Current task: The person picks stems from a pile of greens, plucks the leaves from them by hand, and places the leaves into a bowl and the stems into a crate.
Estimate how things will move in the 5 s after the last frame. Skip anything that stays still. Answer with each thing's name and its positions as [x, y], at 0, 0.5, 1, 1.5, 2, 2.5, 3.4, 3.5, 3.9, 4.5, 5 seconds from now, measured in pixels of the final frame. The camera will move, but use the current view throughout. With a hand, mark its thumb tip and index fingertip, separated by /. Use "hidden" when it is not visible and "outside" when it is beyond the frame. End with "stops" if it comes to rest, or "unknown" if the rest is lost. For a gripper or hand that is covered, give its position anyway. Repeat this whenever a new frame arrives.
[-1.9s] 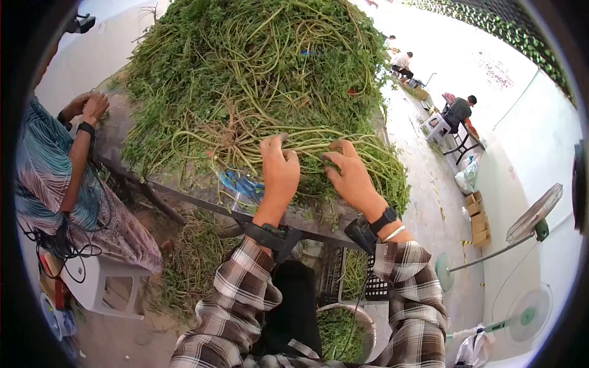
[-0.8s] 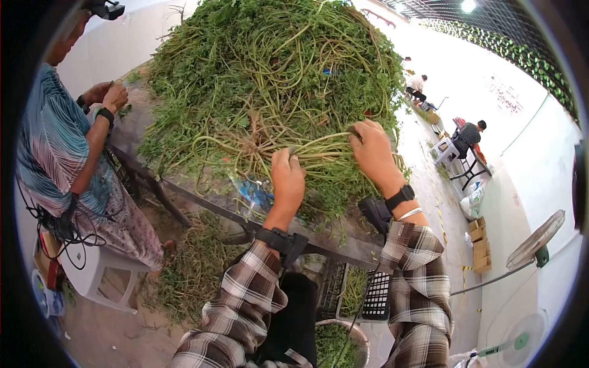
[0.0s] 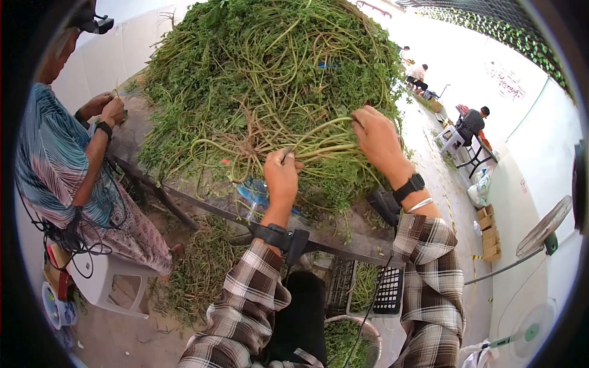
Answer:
rooted bunch of long green stems: [311, 150] [307, 151] [311, 159] [297, 162] [306, 159] [299, 164] [309, 161] [309, 160] [324, 152] [328, 158] [328, 169]
single long green stem: hidden hidden hidden hidden [312, 139] [299, 166] [326, 140] [329, 129] [418, 120] [505, 125] [521, 160]
left hand: [289, 152]/[288, 145] [282, 151]/[287, 148] [284, 152]/[287, 150] [285, 152]/[287, 150] [291, 152]/[290, 148] [287, 154]/[290, 153] [289, 154]/[292, 153] [289, 154]/[291, 151] [309, 159]/[300, 145] [312, 161]/[305, 149] [314, 164]/[305, 151]
right hand: [356, 124]/[357, 122] [348, 150]/[344, 143] [358, 169]/[357, 162] [304, 150]/[304, 148] [324, 137]/[327, 139] [311, 177]/[314, 178] [334, 139]/[340, 141] [337, 131]/[343, 133] [450, 86]/[439, 89] [568, 125]/[562, 119] unknown

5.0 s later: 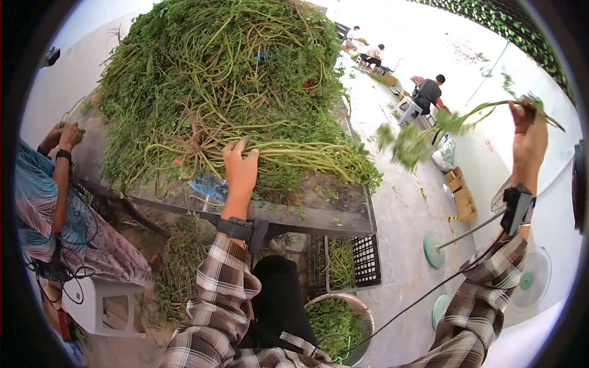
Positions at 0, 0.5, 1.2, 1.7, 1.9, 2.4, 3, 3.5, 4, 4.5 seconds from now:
single long green stem: [469, 113] [382, 197] [352, 201] [324, 211] [343, 208] [326, 204] [323, 209] [326, 204] stops
left hand: [255, 149]/[246, 138] [291, 166]/[294, 152] [338, 201]/[336, 183] [332, 187]/[331, 191] [358, 183]/[359, 194] [341, 178]/[344, 195] [333, 181]/[331, 201] [331, 181]/[334, 198] [333, 192]/[336, 197] [336, 200]/[338, 194]
right hand: [534, 100]/[526, 100] [401, 152]/[396, 172] [345, 191]/[353, 194] [342, 227]/[348, 219] [380, 202]/[379, 191] [349, 204]/[335, 193] [332, 216]/[322, 215] [333, 213]/[331, 208] [351, 206]/[339, 211] [340, 216]/[339, 212]

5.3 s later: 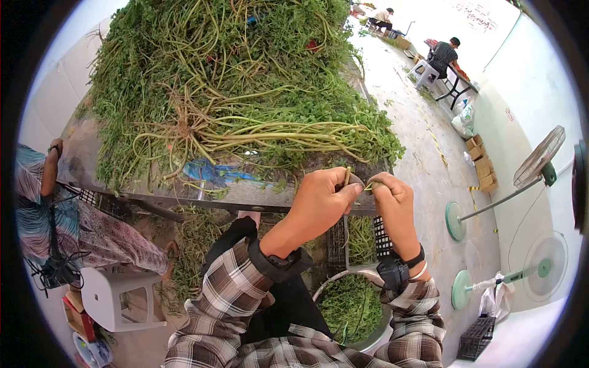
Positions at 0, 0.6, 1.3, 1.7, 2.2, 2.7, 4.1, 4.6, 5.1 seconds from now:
single long green stem: [347, 184] [306, 198] [310, 198] [306, 205] [327, 164] [299, 159] [337, 165] [304, 153] [321, 155]
handful of green leaves: hidden [368, 219] [335, 203] [351, 211] [375, 204] [395, 197] hidden [394, 210] hidden
left hand: [357, 190]/[354, 194] [291, 129]/[302, 146] [291, 130]/[302, 154] [291, 131]/[301, 153] [333, 149]/[341, 169] [293, 138]/[305, 162] [349, 170]/[348, 174] [306, 146]/[312, 145] [329, 159]/[334, 161]
right hand: [379, 188]/[372, 188] [375, 213]/[367, 209] [335, 195]/[334, 195] [350, 202]/[336, 198] [338, 195]/[334, 194] [400, 170]/[392, 174] [349, 197]/[349, 184] [391, 187]/[382, 184] [336, 193]/[334, 197]

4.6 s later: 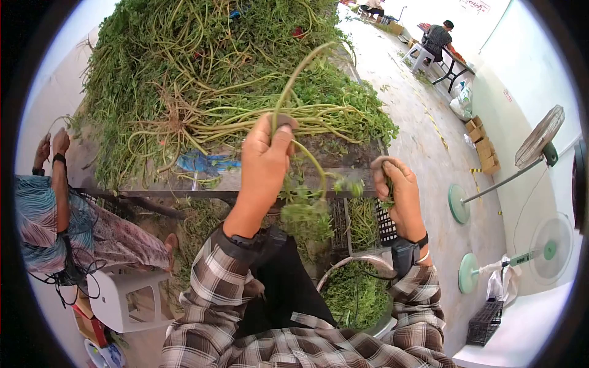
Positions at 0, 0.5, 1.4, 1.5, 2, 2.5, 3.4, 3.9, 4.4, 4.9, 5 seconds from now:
single long green stem: [287, 133] [305, 134] [307, 134] [309, 144] [261, 122] [279, 126] [256, 125] [260, 132] [284, 135] [301, 139] [302, 139]
handful of green leaves: [388, 189] hidden hidden hidden [340, 176] [345, 179] [355, 185] [327, 201] [333, 196] [341, 173] [341, 172]
left hand: [289, 126]/[295, 125] [314, 138]/[319, 140] [312, 138]/[317, 139] [314, 142]/[321, 143] [259, 112]/[271, 111] [279, 120]/[289, 120] [251, 113]/[264, 108] [251, 108]/[268, 107] [279, 119]/[298, 133] [299, 128]/[316, 144] [300, 130]/[316, 145]
right hand: [383, 165]/[373, 162] [324, 172]/[323, 177] [328, 193]/[332, 196] [319, 211]/[324, 208] [340, 181]/[335, 183] [299, 174]/[296, 168] [350, 160]/[344, 161] [319, 204]/[319, 195] [325, 195]/[321, 191] [342, 168]/[340, 169] [343, 166]/[343, 166]

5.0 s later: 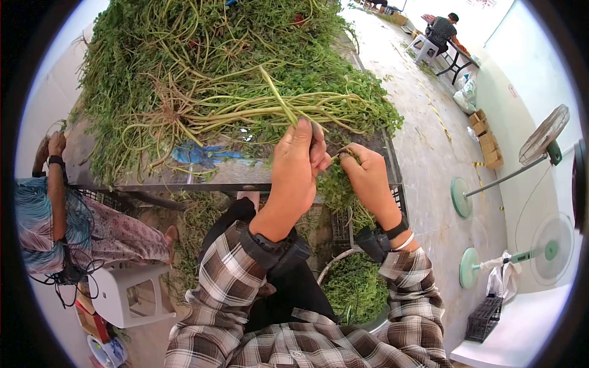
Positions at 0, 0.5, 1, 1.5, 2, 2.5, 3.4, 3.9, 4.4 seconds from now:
single long green stem: [302, 129] [273, 120] [294, 126] [272, 123] [284, 126] [267, 122] [284, 133] [310, 141] [300, 135]
handful of green leaves: [344, 164] [368, 192] [341, 194] [361, 207] [333, 194] [364, 206] [323, 196] [357, 214] [387, 229]
left hand: [300, 119]/[317, 136] [266, 106]/[289, 121] [291, 115]/[310, 133] [264, 106]/[284, 120] [278, 111]/[298, 126] [258, 105]/[278, 118] [275, 115]/[294, 129] [305, 123]/[321, 140] [292, 116]/[310, 131]
right hand: [346, 158]/[345, 158] [368, 171]/[359, 166] [336, 177]/[329, 176] [358, 189]/[351, 188] [324, 189]/[321, 179] [373, 178]/[365, 184] [320, 191]/[320, 182] [361, 196]/[359, 197] [398, 208]/[393, 212]

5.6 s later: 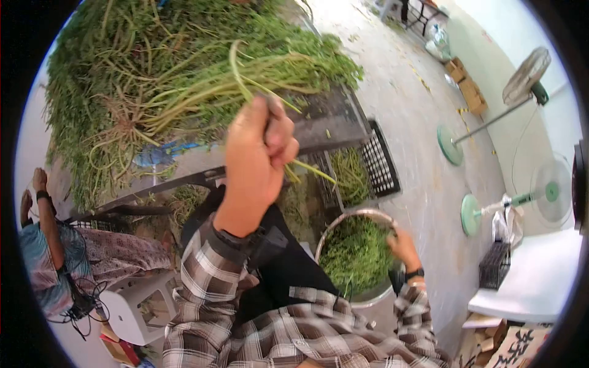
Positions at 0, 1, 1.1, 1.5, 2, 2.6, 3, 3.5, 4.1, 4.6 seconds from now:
rooted bunch of long green stems: [198, 96] [198, 96] [198, 96] [198, 96] [198, 96] [198, 96] [198, 96] [198, 96] [207, 99] [193, 75]
single long green stem: [265, 115] [312, 125] [305, 123] [320, 128] [324, 124] [354, 156] [344, 143] hidden hidden hidden
left hand: [252, 93]/[275, 108] [319, 131]/[333, 137] [315, 129]/[331, 133] [324, 141]/[329, 138] [307, 139]/[319, 114] [343, 158]/[347, 152] [343, 153]/[348, 166] [251, 107]/[259, 94] [159, 110]/[160, 102] [165, 107]/[169, 97]
right hand: [391, 236]/[394, 231] [359, 95]/[351, 92] [387, 84]/[378, 84] [330, 116]/[322, 112] [367, 112]/[358, 90] [407, 97]/[405, 104] [356, 135]/[344, 137] [393, 138]/[394, 126] [243, 74]/[238, 63] [213, 34]/[219, 30]

